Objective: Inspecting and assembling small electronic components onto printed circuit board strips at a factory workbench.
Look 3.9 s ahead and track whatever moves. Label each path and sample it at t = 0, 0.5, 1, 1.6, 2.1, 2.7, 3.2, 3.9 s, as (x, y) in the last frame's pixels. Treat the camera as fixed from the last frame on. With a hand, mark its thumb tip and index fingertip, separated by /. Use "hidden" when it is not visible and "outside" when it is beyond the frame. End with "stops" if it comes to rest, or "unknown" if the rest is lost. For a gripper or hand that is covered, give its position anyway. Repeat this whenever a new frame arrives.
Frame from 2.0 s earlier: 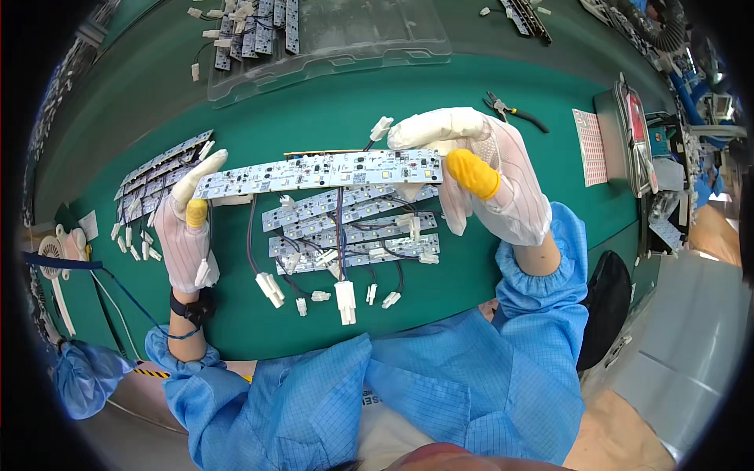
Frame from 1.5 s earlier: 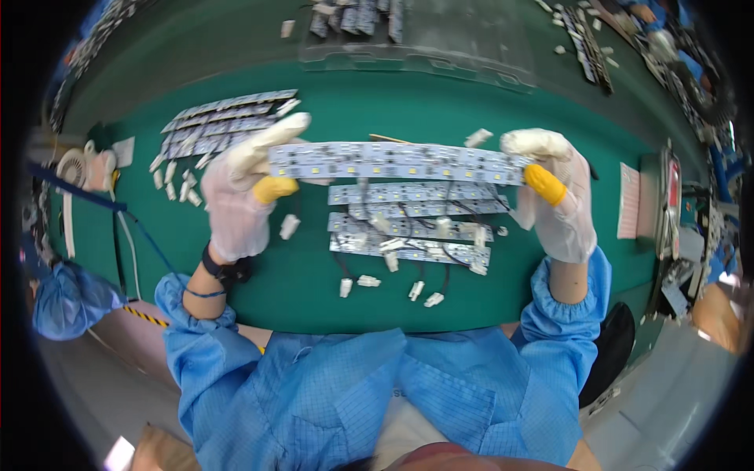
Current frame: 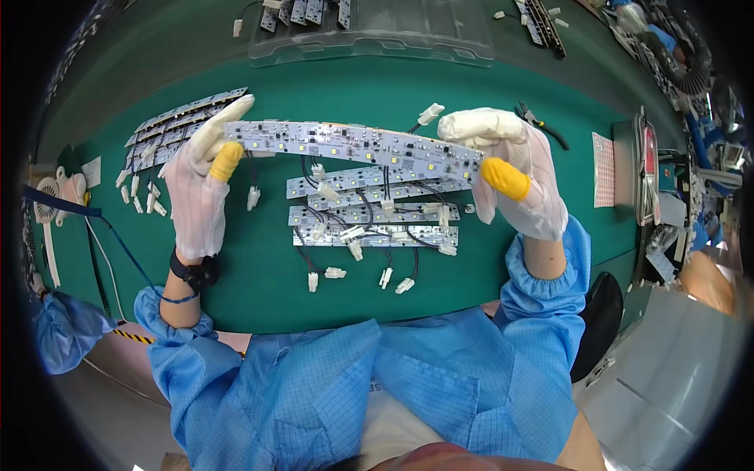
white LED circuit strip with wires: (356, 144) (372, 129) (354, 137) (261, 90) (197, 95) stops
white LED circuit strip with wires: (368, 133) (368, 133) (368, 133) (368, 133) (368, 133) (385, 125) (370, 59) (378, 148)
bunch of LED circuit strips: (540, 24) (540, 24) (540, 24) (540, 24) (509, 1) (565, 13) (375, 117) (386, 105)
left hand: (251, 138)/(244, 104) (249, 149)/(258, 128) (214, 138)/(255, 126) (162, 87)/(181, 68) (325, 149)/(339, 111) (321, 130)/(331, 108) (189, 128)/(213, 96) (291, 177)/(290, 105)
right hand: (513, 176)/(448, 131) (522, 148)/(481, 124) (500, 129)/(463, 138) (491, 144)/(461, 95) (505, 27)/(548, 7) (558, 28)/(555, 26) (450, 130)/(434, 73) (479, 137)/(460, 123)

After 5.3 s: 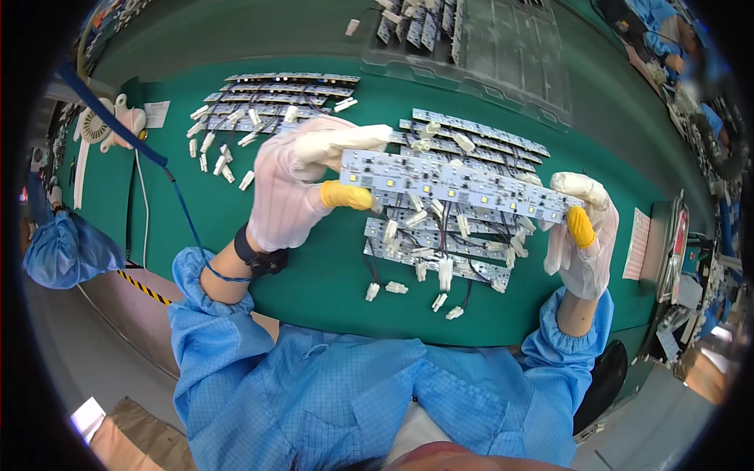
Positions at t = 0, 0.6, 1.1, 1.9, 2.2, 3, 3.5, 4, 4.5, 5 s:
white LED circuit strip with wires: (462, 184) (463, 183) (463, 186) (477, 183) (462, 179) (464, 187) (461, 182) (473, 183) (468, 179) (462, 175)
left hand: (380, 210)/(376, 136) (363, 189)/(370, 125) (352, 169)/(353, 113) (357, 148)/(353, 104) (354, 164)/(353, 108) (373, 213)/(369, 131) (364, 180)/(363, 120) (350, 162)/(349, 102) (354, 167)/(345, 101) (376, 201)/(374, 125)
right hand: (578, 218)/(560, 178) (582, 223)/(554, 187) (566, 224)/(556, 187) (578, 233)/(545, 186) (571, 219)/(554, 183) (589, 213)/(570, 166) (588, 236)/(557, 177) (575, 232)/(548, 180) (591, 236)/(549, 187) (580, 206)/(552, 168)

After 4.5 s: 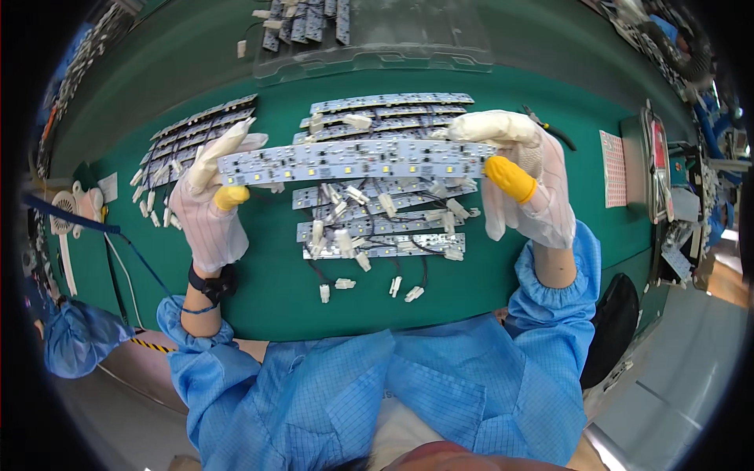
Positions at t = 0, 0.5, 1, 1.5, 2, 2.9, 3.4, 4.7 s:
white LED circuit strip with wires: (357, 159) (353, 158) (345, 153) (344, 151) (356, 159) (354, 146) (362, 143) (208, 113)
left hand: (245, 189)/(237, 126) (268, 214)/(257, 141) (240, 202)/(255, 135) (251, 188)/(261, 136) (253, 148)/(255, 115) (266, 190)/(280, 152) (240, 147)/(254, 126) (167, 113)/(171, 78)
right hand: (516, 177)/(463, 136) (502, 144)/(470, 113) (494, 139)/(464, 113) (498, 141)/(465, 110) (492, 185)/(444, 138) (519, 138)/(464, 111) (482, 156)/(462, 137) (480, 127)/(451, 107)

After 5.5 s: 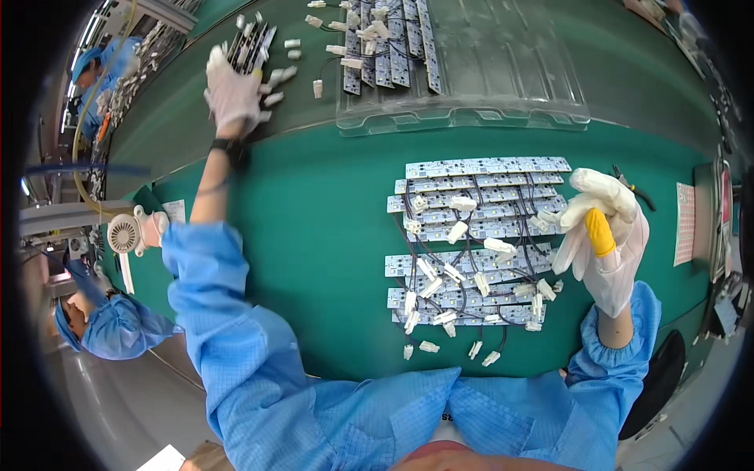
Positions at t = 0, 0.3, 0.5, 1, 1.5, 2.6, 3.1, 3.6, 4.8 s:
stack of LED circuit strips: (247, 57) (195, 138) stops
white LED circuit strip with wires: (487, 166) (487, 166) (484, 163) (431, 271) (441, 279) (430, 292) (439, 285) (451, 275) (447, 256)
left hand: (263, 64)/(218, 52) (266, 91)/(228, 56) (353, 223)/(314, 143) (303, 320)/(390, 214) (367, 291)/(361, 206) (356, 321)/(344, 242) (352, 305)/(343, 234) (345, 295)/(343, 224) (335, 279)/(322, 209)
right hand: (594, 213)/(578, 177) (572, 166)/(570, 130) (557, 167)/(549, 160) (541, 270)/(546, 254) (573, 237)/(561, 196) (609, 287)/(585, 190) (605, 266)/(578, 206) (603, 285)/(569, 216) (585, 274)/(554, 217)

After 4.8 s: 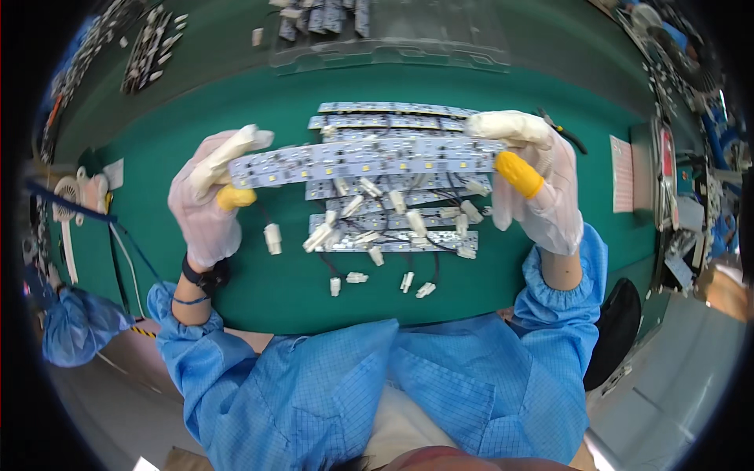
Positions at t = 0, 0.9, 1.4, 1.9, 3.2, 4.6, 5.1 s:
white LED circuit strip with wires: (368, 158) (362, 153) (364, 158) (370, 163) (369, 150) (207, 126) (207, 126)
white LED circuit strip with wires: (397, 108) (397, 108) (397, 108) (397, 108) (397, 108) (410, 104) (355, 173)
left hand: (256, 190)/(249, 130) (270, 195)/(265, 133) (270, 215)/(270, 139) (259, 144)/(263, 118) (247, 138)/(265, 119) (240, 135)/(264, 116) (275, 175)/(326, 155)
right hand: (514, 165)/(476, 127) (525, 163)/(477, 120) (516, 141)/(487, 108) (507, 203)/(451, 143) (507, 152)/(472, 157) (494, 112)/(485, 99) (457, 188)/(493, 71)

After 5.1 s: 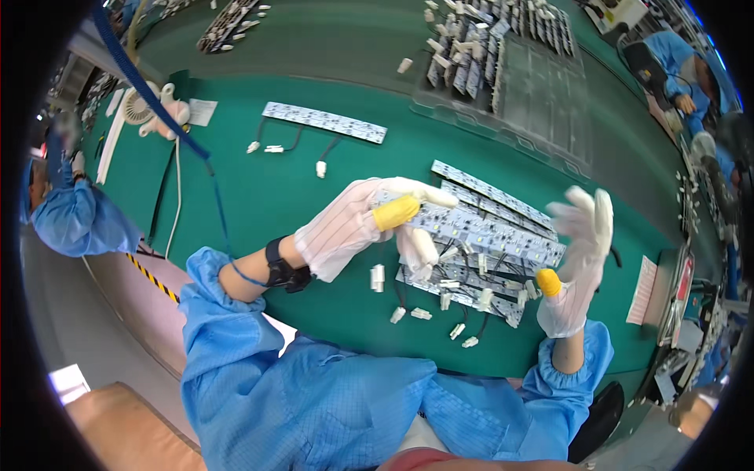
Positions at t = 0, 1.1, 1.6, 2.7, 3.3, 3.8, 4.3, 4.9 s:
white LED circuit strip with wires: (471, 230) (486, 226) (488, 227) (479, 225) (479, 222) (484, 228) (480, 210) (482, 215)
left hand: (423, 206)/(451, 205) (408, 241)/(413, 184) (404, 232)/(415, 178) (398, 198)/(399, 151) (400, 193)/(398, 150) (403, 252)/(422, 184) (402, 195)/(405, 149) (406, 181)/(399, 141)
right hand: (547, 269)/(590, 192) (585, 248)/(572, 221) (585, 262)/(571, 230) (569, 273)/(557, 234) (586, 274)/(558, 226) (590, 271)/(565, 219) (577, 262)/(559, 221) (578, 277)/(558, 229)

